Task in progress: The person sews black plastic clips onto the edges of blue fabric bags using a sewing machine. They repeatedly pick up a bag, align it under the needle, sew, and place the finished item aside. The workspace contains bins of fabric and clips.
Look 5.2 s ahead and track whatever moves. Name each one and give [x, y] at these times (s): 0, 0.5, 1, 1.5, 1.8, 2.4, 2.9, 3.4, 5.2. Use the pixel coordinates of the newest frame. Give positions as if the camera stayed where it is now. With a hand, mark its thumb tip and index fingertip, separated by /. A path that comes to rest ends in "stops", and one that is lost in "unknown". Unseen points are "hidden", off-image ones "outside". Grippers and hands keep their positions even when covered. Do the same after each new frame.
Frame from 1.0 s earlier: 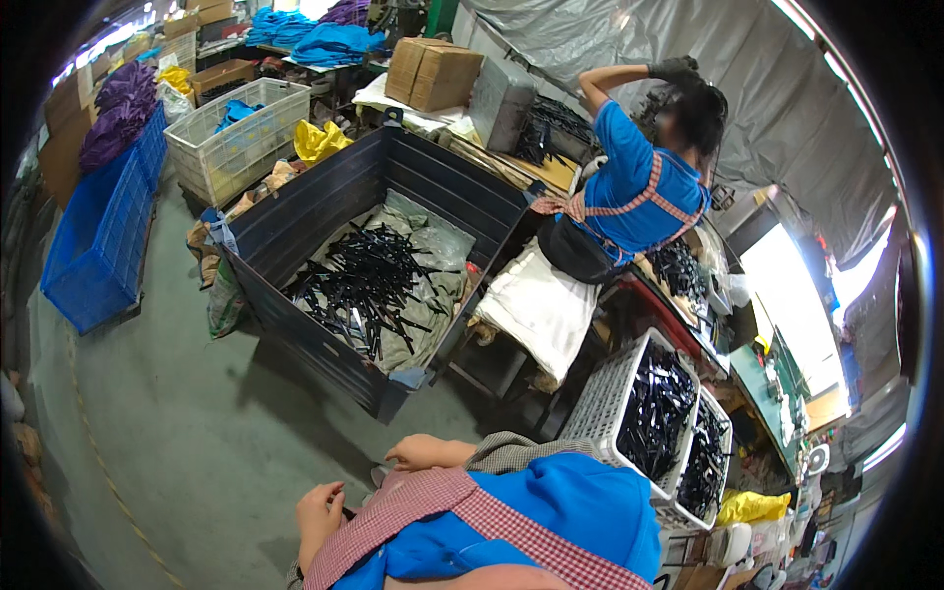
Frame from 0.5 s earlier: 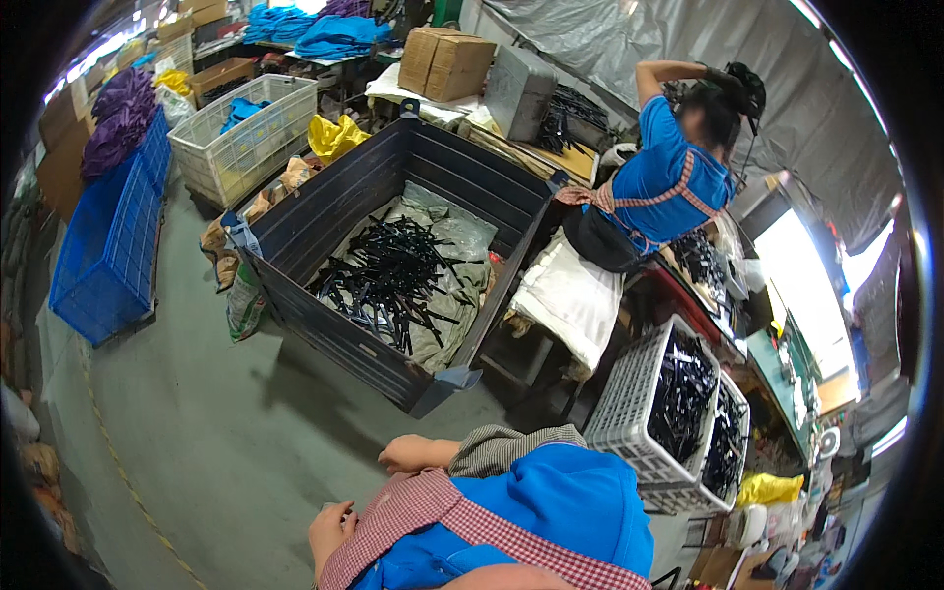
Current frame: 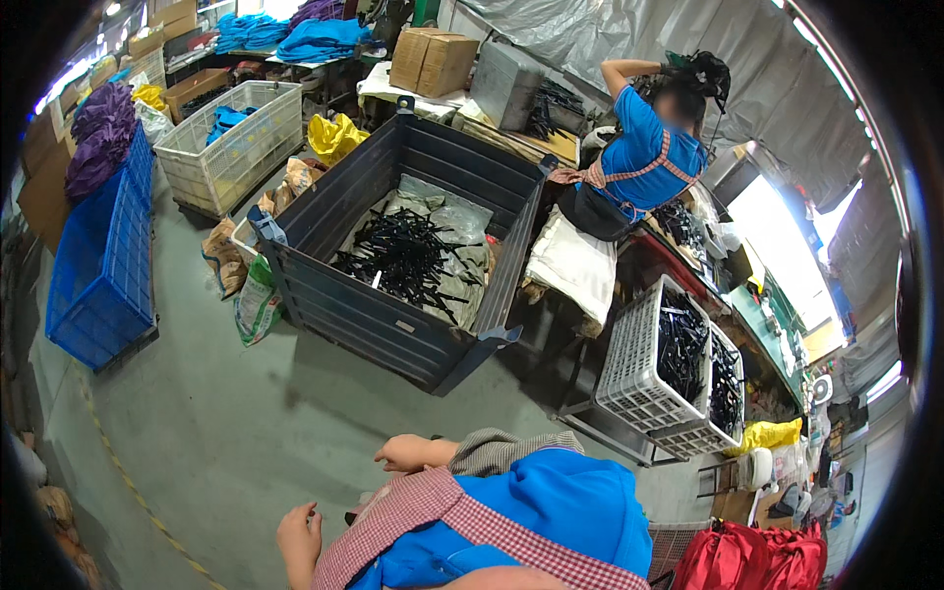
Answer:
left hand: [320, 519]/[314, 507] [318, 498]/[315, 484] [272, 453]/[267, 441] [232, 391]/[231, 383] [182, 373]/[181, 364] [139, 323]/[140, 318] [114, 257]/[114, 255] [123, 207]/[127, 203] [241, 140]/[243, 143]
right hand: [388, 471]/[378, 461] [381, 459]/[373, 449] [333, 406]/[328, 399] [311, 385]/[308, 379] [260, 366]/[261, 364] [202, 311]/[204, 310] [165, 248]/[167, 249] [168, 215]/[172, 216] [269, 169]/[270, 173]

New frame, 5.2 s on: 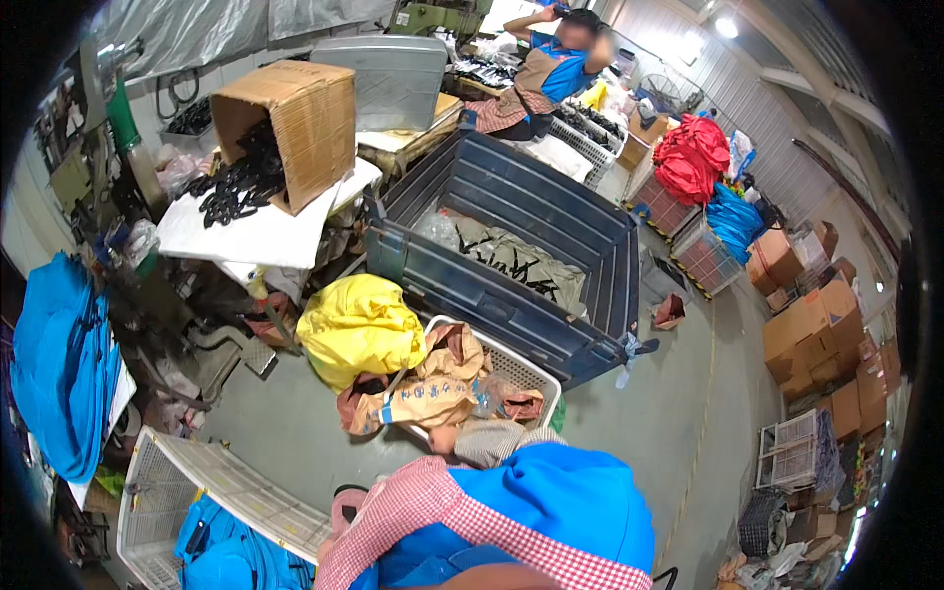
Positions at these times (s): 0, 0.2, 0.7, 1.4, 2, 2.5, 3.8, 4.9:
blue fabric bag: [56, 361] [56, 361] [56, 361] [56, 361] [48, 336] hidden [154, 258] [139, 262]
left hand: [349, 536]/[340, 532] [329, 525]/[319, 522] [277, 487]/[275, 488] [92, 357]/[90, 351] [71, 325]/[57, 313] unknown
right hand: [432, 450]/[432, 448] [440, 460]/[442, 462] [382, 415]/[384, 414] [233, 304]/[231, 304] [229, 284]/[228, 283] [198, 292]/[198, 294] [144, 238]/[146, 243] [130, 239]/[131, 243]

